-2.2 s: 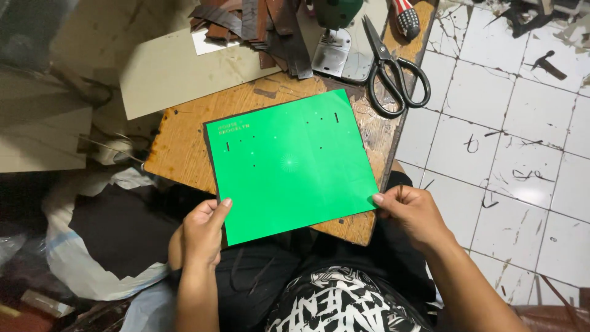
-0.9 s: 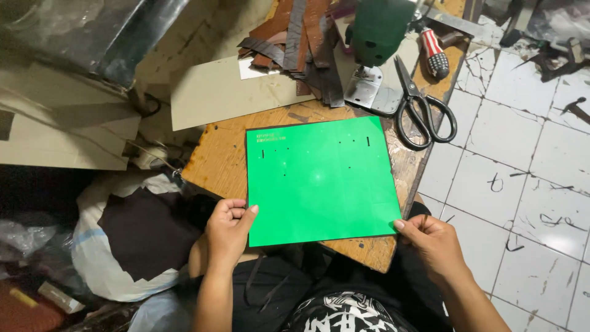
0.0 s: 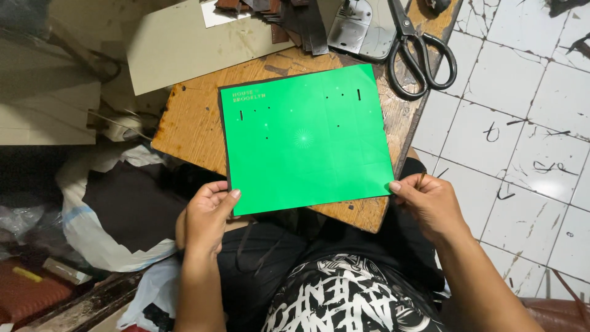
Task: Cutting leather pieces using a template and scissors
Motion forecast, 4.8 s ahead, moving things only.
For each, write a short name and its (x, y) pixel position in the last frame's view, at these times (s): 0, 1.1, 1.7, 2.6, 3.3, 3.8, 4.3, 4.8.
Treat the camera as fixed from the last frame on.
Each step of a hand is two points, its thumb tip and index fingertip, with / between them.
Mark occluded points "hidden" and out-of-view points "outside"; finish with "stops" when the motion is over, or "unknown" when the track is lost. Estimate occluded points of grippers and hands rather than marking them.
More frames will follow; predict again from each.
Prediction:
thin gold marking pen: hidden hidden hidden (342, 114) (342, 113) (387, 141) (386, 144) (380, 145)
left hand: (235, 192)/(227, 185) (321, 163)/(293, 116) (323, 166)/(296, 119) (214, 168)/(196, 159) (238, 195)/(240, 196) (236, 199)/(239, 198) (235, 198)/(237, 198) (234, 199)/(235, 201)
right hand: (391, 184)/(399, 190) (389, 185)/(399, 194) (366, 127)/(367, 107) (339, 121)/(351, 90) (340, 119)/(352, 87) (371, 156)/(376, 120) (370, 166)/(372, 130) (368, 166)/(370, 129)

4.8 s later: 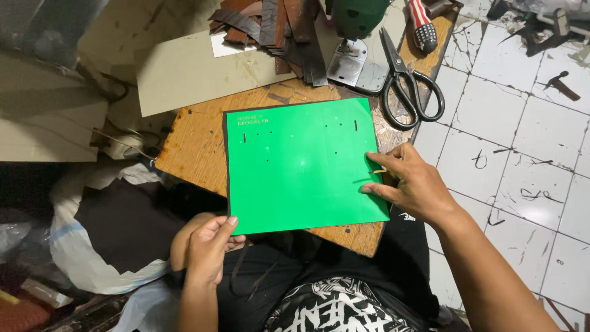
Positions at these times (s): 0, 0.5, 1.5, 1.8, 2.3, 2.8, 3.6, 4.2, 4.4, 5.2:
green template sheet: (305, 166) (296, 159) (296, 159) (296, 159) (296, 159) (296, 159) (296, 159) (296, 159) (296, 159) (291, 182)
dark brown leather sheet: (226, 152) (206, 145) (206, 145) (206, 145) (206, 145) (206, 145) (206, 145) (206, 145) (206, 145) (300, 112)
thin gold marking pen: (378, 172) (376, 169) (235, 102) (227, 102) (220, 106) (213, 132) (208, 157) (213, 152) (225, 167) (318, 274)
left hand: (234, 220)/(235, 222) (294, 187)/(270, 153) (292, 185)/(267, 164) (300, 181)/(271, 145) (297, 182)/(271, 144) (288, 178)/(257, 149) (267, 169)/(246, 152) (289, 180)/(256, 156) (296, 180)/(261, 148) (232, 206)/(236, 201)
right hand: (367, 191)/(369, 156) (368, 192)/(368, 155) (220, 111)/(229, 120) (214, 110)/(236, 123) (206, 118)/(233, 129) (211, 148)/(229, 152) (208, 174)/(220, 175) (211, 170)/(225, 169) (222, 113)/(229, 111) (308, 240)/(298, 223)

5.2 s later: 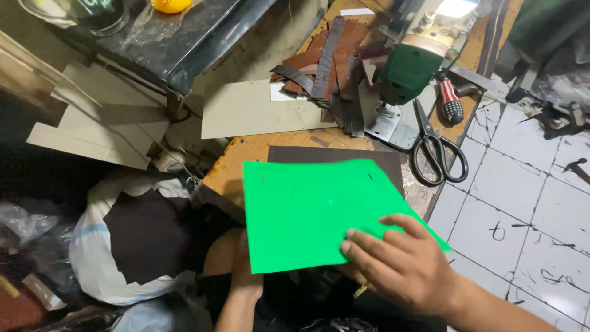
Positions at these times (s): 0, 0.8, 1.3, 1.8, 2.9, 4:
green template sheet: (330, 212) (299, 104) stops
dark brown leather sheet: (336, 155) (339, 218) (345, 219) (360, 277) (317, 219) (286, 227)
black scissors: (431, 144) (431, 144) (431, 144) (442, 159) outside (348, 319)
thin gold marking pen: (360, 290) (331, 139) (346, 146) stops
left hand: (262, 229)/(265, 225) (287, 263)/(287, 257) (285, 258)/(282, 248) (327, 253)/(335, 225) (306, 271)/(299, 257) (296, 273)/(301, 275)
right hand: (349, 262)/(342, 246) (349, 142)/(349, 141) (400, 155)/(409, 158) (451, 181)/(459, 173) outside outside/(342, 331)

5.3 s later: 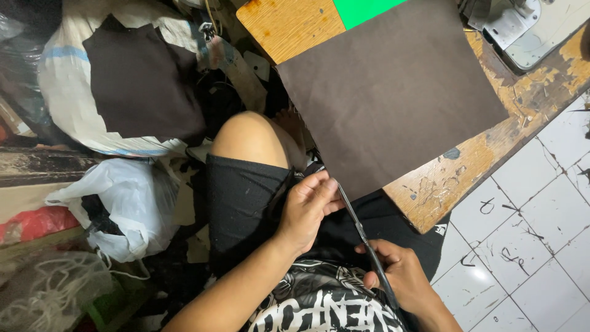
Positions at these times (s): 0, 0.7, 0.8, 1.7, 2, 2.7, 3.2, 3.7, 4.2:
dark brown leather sheet: (391, 94) (388, 94) (388, 94) (386, 100) (387, 100) (386, 104) stops
black scissors: (365, 240) (363, 236) (361, 235) (348, 220) (345, 216) (334, 205) (330, 197) (324, 189) (317, 178)
left hand: (333, 183)/(335, 183) (336, 196)/(335, 184) (336, 197)/(335, 183) (331, 204)/(332, 187) (330, 208)/(328, 189) (327, 214)/(333, 201) (323, 214)/(324, 188) (321, 216)/(321, 186) (322, 215)/(319, 187)
right hand: (366, 276)/(356, 253) (364, 269)/(354, 252) (362, 267)/(353, 249) (350, 256)/(342, 236) (349, 253)/(341, 237) (338, 238)/(331, 225) (333, 228)/(328, 220) (326, 219)/(324, 214) (319, 209)/(318, 204)

